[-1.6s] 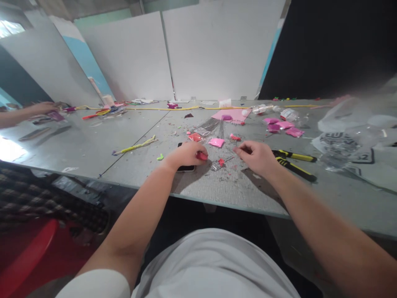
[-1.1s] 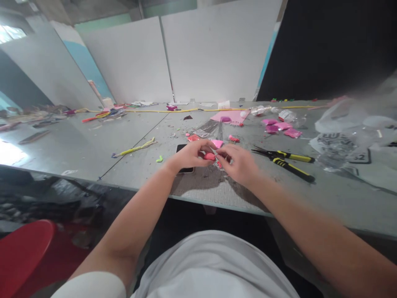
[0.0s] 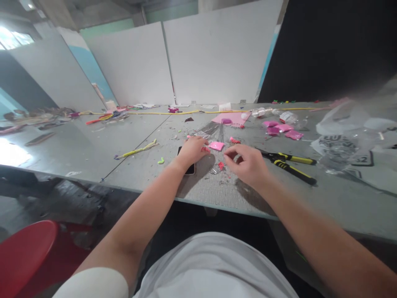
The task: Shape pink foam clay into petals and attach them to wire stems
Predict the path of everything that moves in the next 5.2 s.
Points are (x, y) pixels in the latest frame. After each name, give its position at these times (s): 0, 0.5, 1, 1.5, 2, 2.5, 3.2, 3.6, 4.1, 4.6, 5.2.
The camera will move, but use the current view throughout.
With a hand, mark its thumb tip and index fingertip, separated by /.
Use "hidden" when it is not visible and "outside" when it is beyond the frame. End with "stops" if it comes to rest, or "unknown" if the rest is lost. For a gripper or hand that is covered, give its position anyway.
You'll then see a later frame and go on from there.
small pink clay petal bud: hidden hidden hidden hidden hidden hidden (238, 152) (246, 198) (248, 224) (250, 228) (252, 230)
left hand: (208, 152)/(208, 147) (232, 138)/(229, 143) (228, 149)/(225, 152) (228, 168)/(224, 166) (230, 161)/(224, 163) (226, 176)/(231, 174) (236, 161)/(237, 160) (247, 202)/(248, 194) (252, 228)/(251, 221) (258, 237)/(253, 230) (259, 247)/(261, 230)
right hand: (227, 156)/(226, 159) (232, 136)/(228, 137) (230, 151)/(221, 149) (228, 168)/(227, 164) (228, 164)/(230, 157) (248, 158)/(246, 150) (251, 163)/(251, 156) (241, 204)/(241, 188) (245, 234)/(244, 216) (247, 238)/(246, 226) (249, 238)/(247, 225)

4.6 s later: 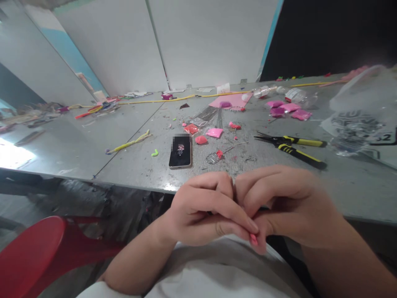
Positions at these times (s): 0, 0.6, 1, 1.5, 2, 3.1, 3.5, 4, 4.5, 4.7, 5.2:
coral pink clay lump: (200, 141) (200, 141) (200, 141) (200, 141) (200, 141) (202, 133) (212, 133) (204, 135) (201, 142) stops
small pink clay petal bud: (254, 239) (256, 241) (256, 238) (253, 230) (221, 172) hidden hidden hidden hidden hidden hidden
left hand: (265, 253)/(257, 239) (266, 266)/(268, 241) (263, 255)/(277, 239) (260, 246)/(260, 233) (220, 172)/(224, 173) (206, 137)/(206, 135) (215, 134)/(214, 129) (213, 134)/(210, 133) (210, 137)/(211, 135) (213, 132)/(211, 135) (224, 160)/(217, 167)
right hand: (250, 254)/(248, 237) (252, 254)/(249, 236) (252, 246)/(248, 231) (249, 249)/(250, 226) (249, 165)/(254, 166) (225, 125)/(221, 127) (219, 133)/(216, 135) (228, 128)/(230, 134) (225, 134)/(227, 136) (222, 133)/(223, 137) (219, 157)/(215, 158)

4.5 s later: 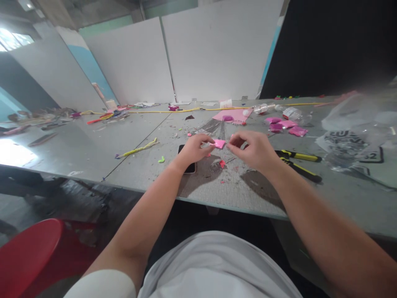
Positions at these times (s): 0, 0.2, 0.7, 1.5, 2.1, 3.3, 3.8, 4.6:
small pink clay petal bud: hidden hidden hidden hidden hidden hidden (224, 183) (235, 183)
left hand: (214, 147)/(215, 146) (218, 143)/(215, 146) (228, 168)/(222, 174) (234, 201)/(228, 203) (236, 202)/(227, 209) (222, 181)/(223, 187) (222, 184)/(225, 185) (236, 182)/(236, 186)
right hand: (228, 146)/(230, 147) (226, 144)/(226, 148) (224, 166)/(221, 166) (238, 194)/(227, 197) (232, 204)/(233, 195) (249, 173)/(251, 175) (251, 170)/(251, 175) (241, 197)/(236, 197)

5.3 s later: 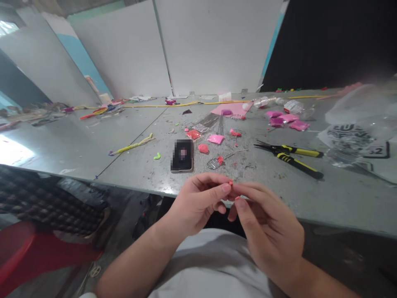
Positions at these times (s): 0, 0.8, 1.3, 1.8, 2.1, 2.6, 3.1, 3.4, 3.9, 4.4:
small pink clay petal bud: (231, 183) (234, 197) (235, 201) (236, 210) (238, 226) (239, 236) (236, 238) (236, 237) (236, 236) (219, 179)
left hand: (231, 184)/(230, 183) (236, 202)/(232, 196) (235, 206)/(228, 201) (236, 220)/(233, 211) (235, 231)/(237, 223) (235, 240)/(242, 231) (235, 246)/(237, 235) (232, 246)/(241, 233) (234, 244)/(240, 240) (217, 179)/(219, 181)
right hand: (237, 201)/(230, 189) (239, 200)/(234, 199) (238, 205)/(234, 202) (239, 210)/(241, 211) (238, 225)/(240, 222) (236, 236)/(237, 242) (236, 236)/(233, 246) (238, 238)/(235, 243) (237, 238)/(241, 241) (254, 184)/(253, 195)

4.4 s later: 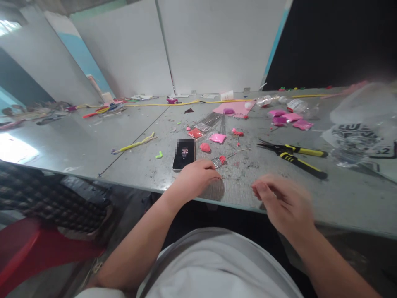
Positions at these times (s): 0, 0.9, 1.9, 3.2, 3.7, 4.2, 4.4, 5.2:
coral pink clay lump: (205, 148) (209, 143) (218, 139) (208, 146) (203, 148) stops
tiny pink clay petal: hidden hidden hidden (243, 125) (236, 170) (235, 211) (237, 210) (222, 182)
left hand: (219, 178)/(221, 181) (212, 146)/(212, 143) (221, 133)/(222, 140) (213, 144)/(212, 139) (236, 170)/(232, 177) (243, 213)/(232, 216) (244, 212)/(234, 213) (224, 180)/(220, 189)
right hand: (257, 184)/(256, 195) (229, 130)/(223, 127) (226, 138)/(223, 139) (240, 124)/(251, 123) (242, 167)/(245, 162) (241, 215)/(233, 204) (241, 215)/(237, 199) (230, 186)/(223, 169)

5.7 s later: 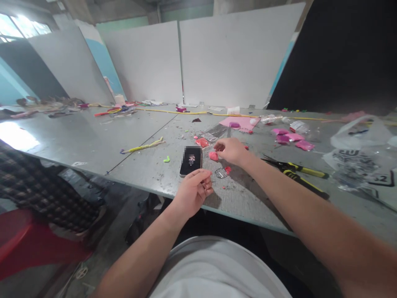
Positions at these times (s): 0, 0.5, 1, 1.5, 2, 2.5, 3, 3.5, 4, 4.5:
tiny pink clay petal: (210, 172) (212, 173) (225, 183) (228, 194) (234, 206) (230, 214) (237, 231) (255, 241) (261, 192) (257, 189)
left hand: (212, 172)/(208, 177) (213, 172)/(213, 176) (227, 184)/(224, 193) (230, 195)/(232, 198) (239, 205)/(232, 213) (240, 217)/(227, 224) (236, 240)/(229, 246) (249, 238)/(239, 249) (220, 191)/(220, 186) (222, 187)/(225, 188)
right hand: (219, 153)/(214, 151) (222, 153)/(217, 154) (230, 189)/(223, 187) (239, 200)/(231, 196) (246, 209)/(244, 216) (243, 227)/(226, 217) (243, 239)/(239, 241) (250, 245)/(251, 231) (258, 190)/(258, 196) (257, 187)/(255, 193)

